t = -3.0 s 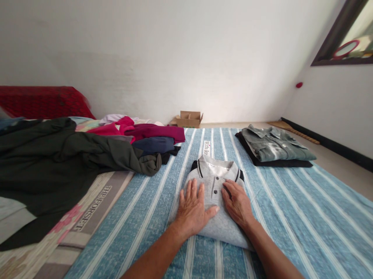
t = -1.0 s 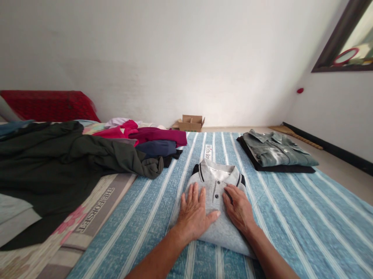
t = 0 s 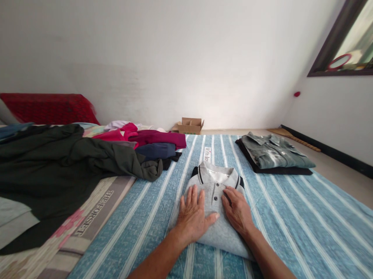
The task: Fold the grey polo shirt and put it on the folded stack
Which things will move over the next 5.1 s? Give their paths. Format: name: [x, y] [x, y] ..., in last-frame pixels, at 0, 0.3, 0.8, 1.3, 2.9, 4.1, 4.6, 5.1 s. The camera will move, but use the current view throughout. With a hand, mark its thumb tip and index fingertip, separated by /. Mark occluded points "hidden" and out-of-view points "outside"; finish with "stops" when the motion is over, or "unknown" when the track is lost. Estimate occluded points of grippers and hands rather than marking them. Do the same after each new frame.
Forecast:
grey polo shirt: [215, 210] [215, 210] [214, 205] [213, 204] [273, 141] [275, 143] [273, 146] [273, 146]
left hand: [216, 214]/[202, 191] [211, 210]/[201, 192] [192, 188]/[189, 185] [193, 182]/[191, 187] [256, 136]/[254, 137] [266, 153]/[259, 150] [245, 201]/[249, 199] [191, 226]/[192, 232]
right hand: [224, 197]/[222, 191] [224, 196]/[221, 191] [244, 189]/[245, 186] [238, 204]/[237, 205] [289, 137]/[292, 137] [266, 140]/[270, 140] [232, 163]/[230, 162] [191, 196]/[189, 196]

